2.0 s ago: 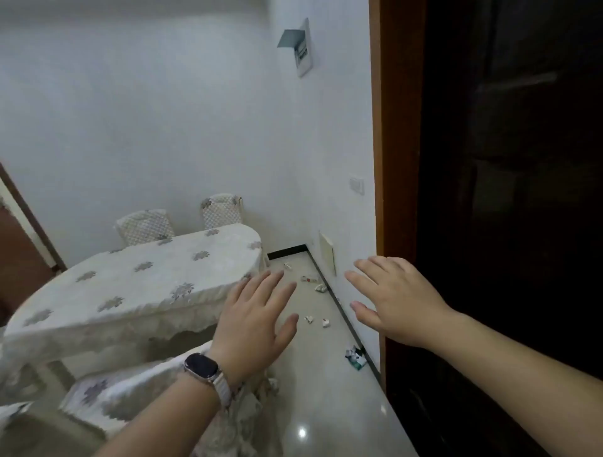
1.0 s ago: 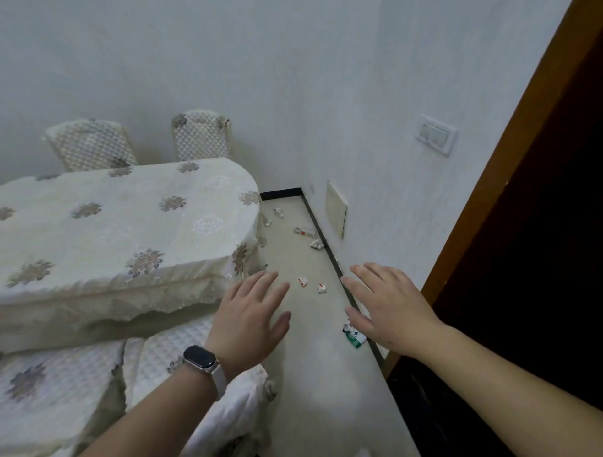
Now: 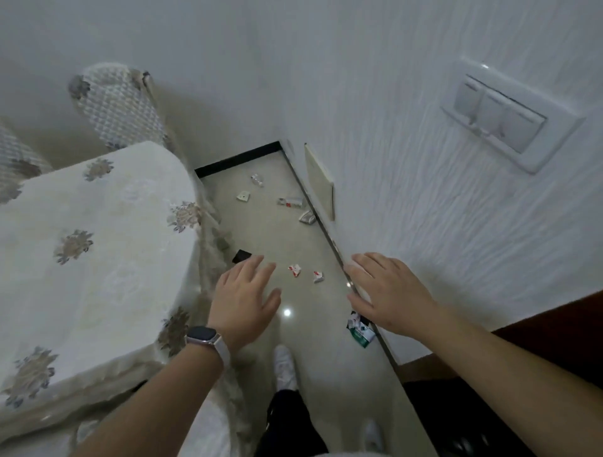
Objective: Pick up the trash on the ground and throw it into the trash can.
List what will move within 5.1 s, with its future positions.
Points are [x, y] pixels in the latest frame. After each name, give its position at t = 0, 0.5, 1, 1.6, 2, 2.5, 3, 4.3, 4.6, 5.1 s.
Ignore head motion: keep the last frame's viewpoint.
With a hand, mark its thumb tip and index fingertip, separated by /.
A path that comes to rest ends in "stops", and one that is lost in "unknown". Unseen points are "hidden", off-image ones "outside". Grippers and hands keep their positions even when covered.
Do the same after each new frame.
green and white bottle label: [360, 329] [360, 329] [360, 329] [356, 327] [358, 331] [344, 321] [327, 303] [338, 303] [337, 291] [311, 238]
small crumpled red and white wrapper: [318, 277] [318, 277] [318, 277] [318, 277] [321, 280] [312, 276] [300, 270] [317, 272] [315, 266] [272, 216]
crumpled red and white wrapper: [295, 270] [295, 270] [295, 270] [295, 270] [295, 270] [295, 270] [298, 275] [315, 272] [313, 268] [273, 223]
left hand: [277, 292]/[271, 268] [292, 251]/[293, 238] [318, 283]/[317, 274] [323, 284]/[322, 277] [321, 282]/[320, 274] [312, 275]/[309, 274] [300, 272]/[296, 272] [319, 273]/[315, 270] [317, 267]/[315, 264] [276, 217]/[272, 214]
right hand: [352, 293]/[349, 269] [343, 264]/[346, 253] [346, 299]/[350, 292] [347, 327]/[355, 313] [352, 327]/[356, 318] [338, 308]/[339, 309] [323, 291]/[328, 285] [338, 298]/[341, 299] [338, 286]/[340, 288] [309, 228]/[311, 230]

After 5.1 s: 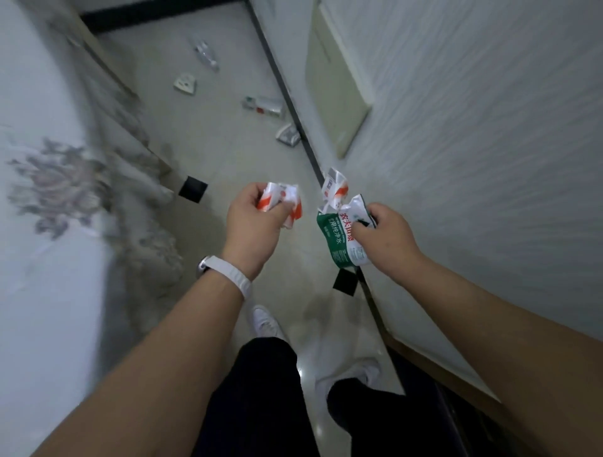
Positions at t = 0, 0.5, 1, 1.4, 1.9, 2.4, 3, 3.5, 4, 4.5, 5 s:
green and white bottle label: [341, 226] [266, 119] [20, 21] outside outside hidden hidden hidden hidden hidden hidden
small crumpled red and white wrapper: [284, 200] [95, 76] outside hidden hidden hidden hidden hidden hidden hidden hidden
crumpled red and white wrapper: [277, 201] [151, 115] outside outside hidden hidden hidden hidden hidden hidden hidden
left hand: [291, 201]/[281, 192] [116, 77]/[95, 53] outside unknown
right hand: [354, 224]/[356, 226] [288, 99]/[285, 103] outside outside outside unknown

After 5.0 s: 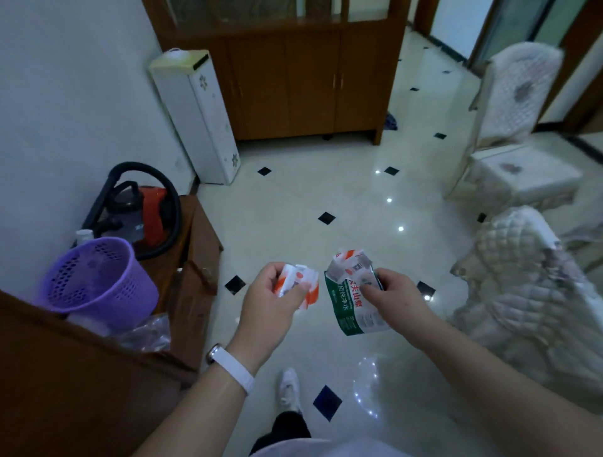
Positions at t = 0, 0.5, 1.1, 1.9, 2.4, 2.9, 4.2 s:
green and white bottle label: [352, 294] [342, 184] [375, 126] [461, 93] [510, 86] outside outside
small crumpled red and white wrapper: [301, 282] [302, 159] [345, 104] [431, 69] [493, 62] [589, 71] outside
crumpled red and white wrapper: [295, 283] [298, 159] [343, 104] [429, 69] [491, 62] [587, 69] outside
left hand: [304, 283]/[299, 277] [305, 157]/[304, 158] [347, 105]/[348, 100] [433, 69]/[435, 68] [494, 62]/[495, 63] [589, 72]/[594, 68] outside
right hand: [364, 288]/[362, 293] [351, 180]/[347, 183] [382, 125]/[378, 125] [466, 93]/[463, 93] [518, 85]/[515, 83] outside outside

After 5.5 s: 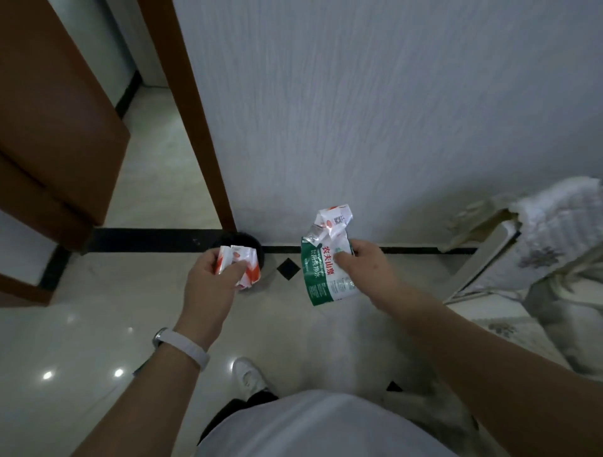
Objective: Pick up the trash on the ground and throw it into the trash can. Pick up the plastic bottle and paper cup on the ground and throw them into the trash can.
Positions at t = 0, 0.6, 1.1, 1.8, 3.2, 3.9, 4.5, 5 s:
green and white bottle label: [327, 259] [236, 210] [233, 197] [240, 249] [228, 240] hidden hidden hidden
small crumpled red and white wrapper: [241, 263] [188, 209] [195, 199] [215, 251] hidden hidden hidden hidden
crumpled red and white wrapper: [236, 264] [183, 210] [192, 200] [214, 252] hidden hidden hidden hidden
left hand: [243, 260]/[239, 252] [188, 209]/[187, 203] [197, 195]/[195, 198] [218, 250]/[215, 252] [215, 247]/[212, 244] [110, 197]/[106, 190] outside outside
right hand: [336, 254]/[329, 256] [247, 210]/[241, 209] [242, 199]/[239, 200] [246, 248]/[248, 252] [236, 246]/[241, 246] [130, 186]/[138, 183] outside outside

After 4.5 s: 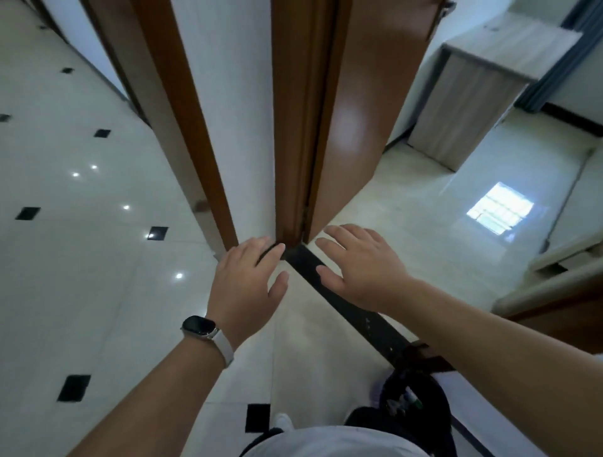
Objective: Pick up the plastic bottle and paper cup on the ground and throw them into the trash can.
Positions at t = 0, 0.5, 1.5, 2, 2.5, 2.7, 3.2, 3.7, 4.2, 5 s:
left hand: [283, 271]/[277, 249] [135, 276]/[118, 260] outside unknown
right hand: [319, 266]/[319, 244] [165, 251]/[160, 234] outside unknown

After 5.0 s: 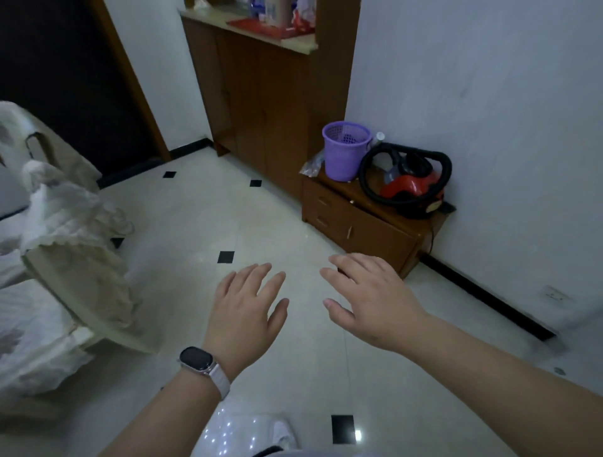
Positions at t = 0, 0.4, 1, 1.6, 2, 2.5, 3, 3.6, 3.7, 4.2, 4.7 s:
left hand: [280, 300]/[276, 277] [234, 212]/[232, 201] [220, 128]/[213, 121] [156, 109]/[149, 103] [116, 94]/[110, 89] [107, 69]/[100, 67] [92, 61]/[84, 59] [32, 56]/[24, 54] [22, 56]/[14, 55] outside outside
right hand: [331, 299]/[331, 277] [275, 207]/[276, 196] [251, 122]/[250, 120] [182, 95]/[181, 94] [138, 83]/[140, 84] [127, 64]/[127, 67] [107, 53]/[106, 56] [45, 48]/[43, 48] [37, 50]/[34, 50] outside outside

